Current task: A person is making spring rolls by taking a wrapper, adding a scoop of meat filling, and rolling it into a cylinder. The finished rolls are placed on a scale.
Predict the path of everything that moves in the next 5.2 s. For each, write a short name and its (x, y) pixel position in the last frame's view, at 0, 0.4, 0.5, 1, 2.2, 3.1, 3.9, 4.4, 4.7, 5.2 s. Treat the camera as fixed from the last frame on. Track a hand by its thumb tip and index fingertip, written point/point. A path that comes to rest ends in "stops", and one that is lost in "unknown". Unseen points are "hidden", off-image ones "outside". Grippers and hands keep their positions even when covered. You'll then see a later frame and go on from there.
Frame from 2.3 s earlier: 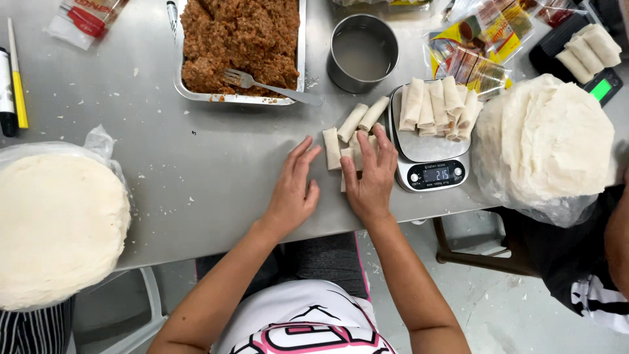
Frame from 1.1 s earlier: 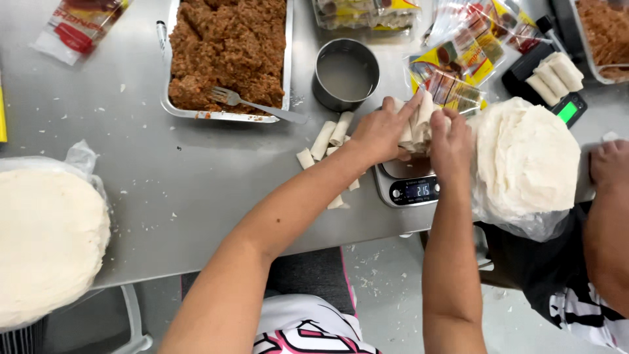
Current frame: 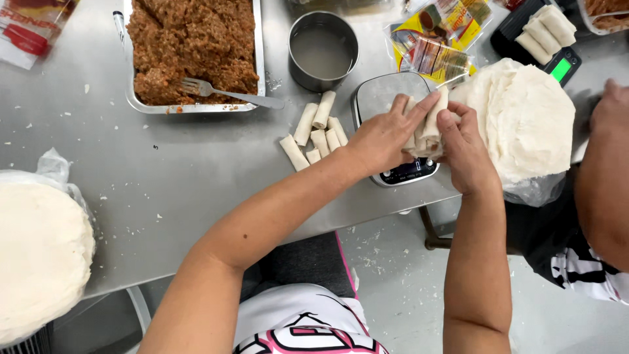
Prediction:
bunch of spring rolls: (427, 126) (425, 129) (425, 129) (407, 104) (403, 103) (407, 104) (403, 102) (398, 105) stops
stack of round wrappers on plastic bag: (34, 258) (34, 258) (34, 258) (34, 258) (34, 258) (34, 258) (34, 258) (34, 258) (9, 258) outside
left hand: (407, 157)/(438, 85) (404, 160)/(435, 91) (403, 158)/(434, 90) (394, 142)/(406, 68) (371, 98)/(370, 88) (389, 99)/(385, 74) (362, 94)/(371, 78) (110, 241)/(78, 217) (89, 260)/(46, 241) (53, 270)/(21, 262)
right hand: (444, 108)/(446, 102) (440, 111)/(442, 107) (437, 109)/(440, 105) (410, 77)/(411, 82) (430, 80)/(434, 80) (437, 82)/(436, 85) (478, 85)/(477, 78) (274, 231)/(269, 226) (259, 200)/(252, 194) (253, 173)/(245, 170)

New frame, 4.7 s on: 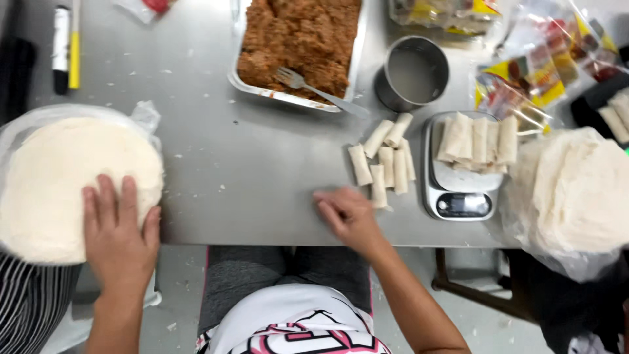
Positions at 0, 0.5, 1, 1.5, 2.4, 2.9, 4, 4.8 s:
stack of round wrappers on plastic bag: (81, 187) (60, 184) (156, 208) (130, 210) (101, 194) stops
small batch of round wrappers: hidden hidden hidden (112, 187) (236, 214) (245, 222) (248, 189) (261, 187)
left hand: (157, 210)/(129, 181) (125, 209)/(103, 195) (173, 254)/(175, 243) (186, 242)/(162, 221) (199, 218)/(199, 175) (215, 204)/(234, 233) (216, 219)/(224, 186) (250, 223)/(236, 196)
right hand: (322, 198)/(317, 191) (324, 172)/(318, 167) (188, 255)/(170, 223) (129, 195)/(162, 186) (268, 187)/(270, 176) (252, 173)/(268, 203) (232, 226)/(229, 208) (273, 203)/(276, 194)

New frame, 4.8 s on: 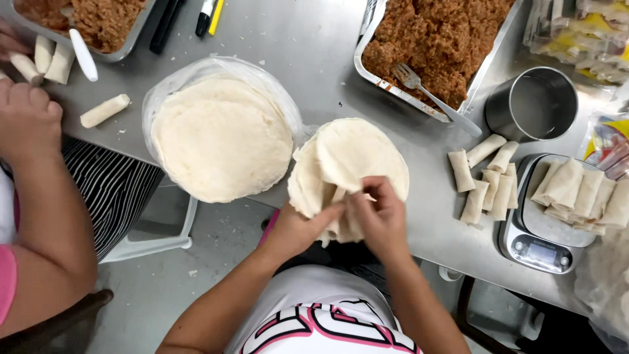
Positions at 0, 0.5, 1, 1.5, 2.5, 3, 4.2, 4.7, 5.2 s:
small batch of round wrappers: (354, 172) (363, 175) (367, 175) (375, 206) (383, 193) (373, 189) (260, 118) stops
single thin spring roll wrapper: hidden hidden hidden hidden (402, 219) (401, 201) (382, 182) (381, 174) (379, 175)
metal fork: (434, 98) (434, 98) (434, 98) (434, 98) (434, 98) (434, 98) (434, 98) (427, 90) (470, 63)
left hand: (340, 203)/(327, 173) (254, 155)/(232, 131) (322, 203)/(322, 190) (337, 210)/(345, 212) (350, 207)/(383, 190) (322, 215)/(357, 195) (381, 145)/(400, 119) (376, 241)/(400, 190) (342, 232)/(377, 205)
right hand: (359, 190)/(363, 183) (396, 177)/(395, 168) (353, 217)/(348, 207) (396, 190)/(390, 193) (407, 187)/(414, 175) (399, 191)/(415, 164) (423, 166)/(437, 164) (449, 106)/(439, 91) (485, 71)/(477, 69)

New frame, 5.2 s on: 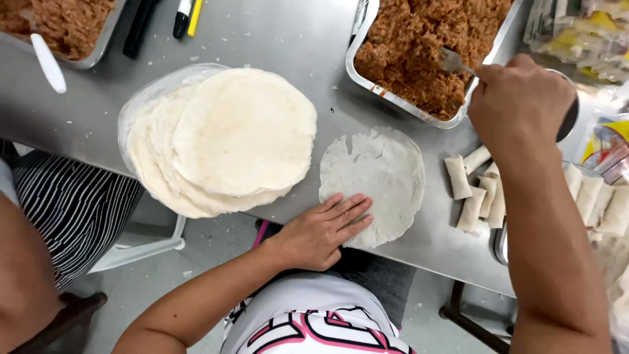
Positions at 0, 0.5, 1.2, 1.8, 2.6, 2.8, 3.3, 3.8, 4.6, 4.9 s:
single thin spring roll wrapper: (372, 185) (372, 185) (372, 185) (372, 164) (368, 173) (368, 175) (368, 173) (377, 174) (376, 167) (375, 168)
metal fork: (467, 70) (397, 221) (398, 211) (443, 94) stops
scoop of meat filling: (430, 54) (364, 211) (365, 216) hidden hidden hidden hidden hidden hidden hidden
left hand: (336, 246)/(372, 218) (342, 236)/(346, 236) (343, 239)/(343, 236) (373, 201)/(384, 169) (377, 201)/(383, 190) (373, 212)/(382, 208) (351, 193)/(360, 194) (341, 201)/(349, 197) (371, 203)/(377, 204) (370, 206)/(379, 200)
right hand: (483, 78)/(475, 75) (425, 229)/(415, 220) (424, 222)/(412, 217) (400, 179)/(394, 164) (386, 148)/(384, 141) (392, 141)/(389, 134) (376, 201)/(377, 198) (345, 215)/(349, 197) (378, 207)/(373, 200) (383, 173)/(386, 154)

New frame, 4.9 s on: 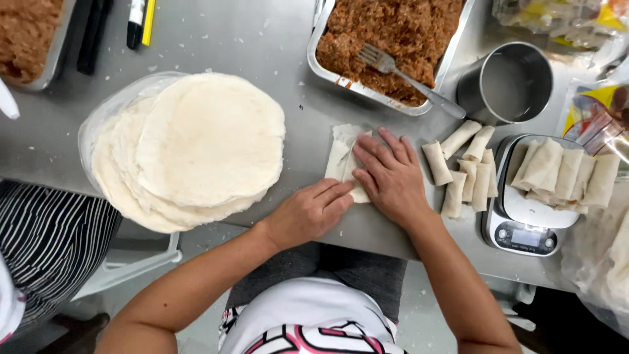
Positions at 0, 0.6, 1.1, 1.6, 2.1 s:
single thin spring roll wrapper: (349, 164) (351, 190) (352, 193) (355, 185) (358, 179)
left hand: (345, 204)/(354, 197) (346, 232)/(355, 218) (328, 226)/(329, 218) (336, 210)/(344, 199) (344, 191)/(352, 179)
right hand: (357, 168)/(359, 149) (370, 196)/(373, 157) (360, 235)/(367, 220) (355, 212)/(362, 197) (360, 194)/(366, 186)

